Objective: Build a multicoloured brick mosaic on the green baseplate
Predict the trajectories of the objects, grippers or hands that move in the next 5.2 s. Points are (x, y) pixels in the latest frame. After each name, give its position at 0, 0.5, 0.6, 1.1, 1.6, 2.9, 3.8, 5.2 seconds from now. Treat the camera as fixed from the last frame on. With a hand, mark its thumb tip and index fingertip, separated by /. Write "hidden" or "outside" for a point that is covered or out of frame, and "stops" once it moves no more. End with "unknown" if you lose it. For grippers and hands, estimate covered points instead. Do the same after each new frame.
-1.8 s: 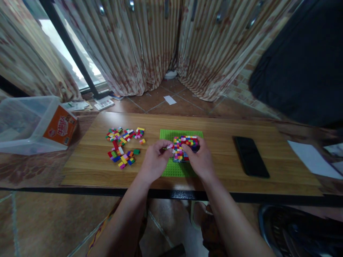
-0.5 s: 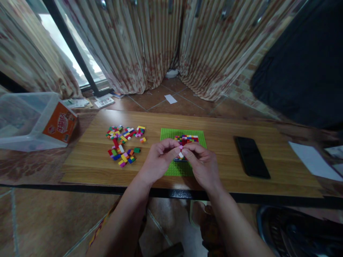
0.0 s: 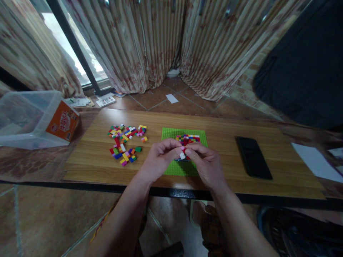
small white and pink brick piece: (182, 153) (174, 148) (174, 149) (174, 149) (174, 150) (181, 154) (178, 150) (174, 149)
left hand: (186, 149)/(184, 150) (177, 143)/(174, 146) (177, 143)/(175, 146) (176, 144)/(174, 146) (177, 144)/(175, 147) (184, 152)/(183, 150) (180, 147)/(178, 146) (175, 145)/(174, 145)
right hand: (186, 150)/(183, 152) (188, 150)/(185, 151) (186, 150)/(183, 152) (188, 149)/(185, 148) (188, 147)/(188, 148) (184, 149)/(182, 150) (196, 147)/(197, 146) (191, 147)/(191, 151)

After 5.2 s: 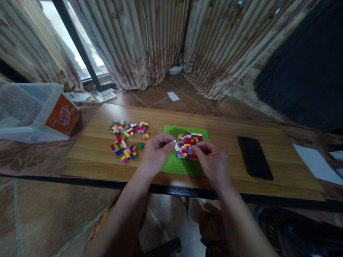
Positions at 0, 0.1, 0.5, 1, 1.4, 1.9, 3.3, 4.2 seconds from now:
left hand: (178, 143)/(176, 142) (178, 143)/(176, 143) (178, 144)/(177, 143) (178, 144)/(176, 143) (179, 144)/(178, 144) (181, 146)/(180, 143) (181, 150)/(181, 146) (181, 150)/(181, 147)
right hand: (194, 145)/(193, 149) (192, 145)/(193, 149) (192, 144)/(192, 149) (192, 145)/(192, 149) (191, 145)/(191, 149) (191, 145)/(190, 149) (198, 144)/(199, 145) (196, 141)/(198, 140)

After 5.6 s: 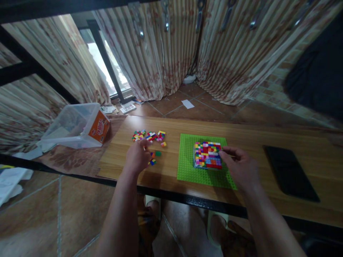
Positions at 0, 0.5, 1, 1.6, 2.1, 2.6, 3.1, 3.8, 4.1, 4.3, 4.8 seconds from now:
long red brick: hidden hidden hidden (147, 146) (149, 145) (155, 140) (194, 154) (189, 157) (186, 159) (184, 159) (174, 151)
white and orange brick piece: (145, 151) (145, 151) hidden hidden (155, 144) (171, 146) (200, 149) (194, 156) (192, 155) (193, 155) (225, 148)
left hand: (146, 151)/(150, 145) (143, 153)/(146, 148) (146, 152)/(146, 146) (151, 148)/(152, 140) (149, 150)/(154, 142) (158, 142)/(159, 141) (194, 152)/(195, 149) (195, 150)/(188, 160) (190, 145)/(188, 158) (185, 142)/(188, 155) (168, 151)/(173, 146)
right hand: (219, 151)/(220, 150) (219, 152)/(219, 150) (218, 151)/(218, 150) (218, 151)/(218, 150) (218, 151)/(218, 150) (223, 149)/(222, 148) (202, 154)/(201, 151) (189, 158)/(190, 165) (189, 158)/(188, 164) (191, 157)/(191, 162) (223, 149)/(226, 145)

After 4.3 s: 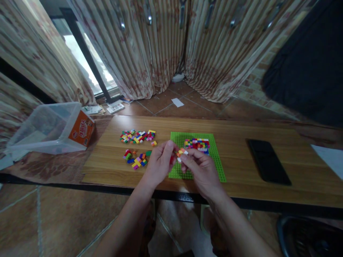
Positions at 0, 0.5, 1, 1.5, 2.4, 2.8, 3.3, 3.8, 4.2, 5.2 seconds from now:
long red brick: (173, 158) (163, 150) (158, 146) hidden hidden hidden hidden hidden hidden (156, 151)
white and orange brick piece: (182, 153) (212, 144) (213, 145) (211, 148) (210, 153) stops
left hand: (174, 140)/(178, 153) (158, 150)/(163, 145) (154, 149)/(159, 141) (163, 146)/(164, 140) (167, 147)/(169, 142) (168, 148)/(170, 143) (168, 149)/(169, 144) (168, 149)/(170, 144) (168, 149)/(170, 143) (142, 145)/(148, 142)
right hand: (180, 155)/(180, 160) (210, 145)/(213, 141) (216, 146)/(217, 146) (214, 150)/(213, 149) (208, 155)/(211, 157) (207, 156)/(209, 156) (211, 153)/(210, 152) (208, 148)/(207, 153) (208, 149)/(209, 153) (216, 145)/(215, 150)

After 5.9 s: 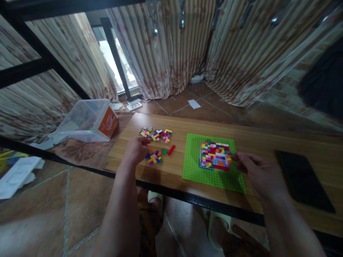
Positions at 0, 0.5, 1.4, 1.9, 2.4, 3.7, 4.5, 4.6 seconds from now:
tiny white brick: hidden hidden (172, 139) (219, 157) (226, 158) (232, 153) (228, 154) (228, 154)
left hand: (145, 147)/(150, 143) (155, 141)/(157, 138) (172, 139)/(173, 141) (221, 159)/(217, 150) (230, 158)/(223, 148) (211, 152)/(209, 150) (208, 152)/(208, 151) (208, 152)/(208, 151)
right hand: (237, 154)/(234, 155) (234, 154)/(231, 155) (243, 149)/(239, 151) (223, 157)/(215, 152) (225, 162)/(223, 158) (230, 153)/(231, 154) (226, 154)/(230, 153) (226, 154)/(230, 153)

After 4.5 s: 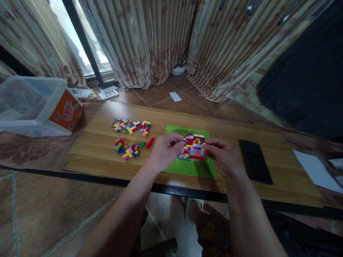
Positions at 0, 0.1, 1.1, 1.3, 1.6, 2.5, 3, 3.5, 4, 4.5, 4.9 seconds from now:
long red brick: (150, 143) (150, 143) (150, 143) (150, 143) (150, 143) (150, 143) (150, 143) (150, 142) (150, 142) (161, 139) (182, 143)
left hand: (186, 144)/(186, 143) (185, 144)/(186, 143) (211, 168)/(214, 152) (211, 168)/(213, 150) (210, 166)/(210, 149) (206, 165)/(203, 146) (205, 167)/(203, 146) (173, 139)/(175, 135) (149, 146)/(150, 143) (160, 143)/(163, 145) (177, 145)/(180, 145)
right hand: (202, 145)/(205, 144) (202, 145)/(205, 144) (202, 145)/(206, 143) (203, 144)/(206, 143) (205, 142)/(207, 143) (204, 143)/(207, 143) (210, 138)/(207, 144) (204, 141)/(204, 144) (204, 142)/(204, 145) (210, 139)/(209, 142) (215, 138)/(213, 141)

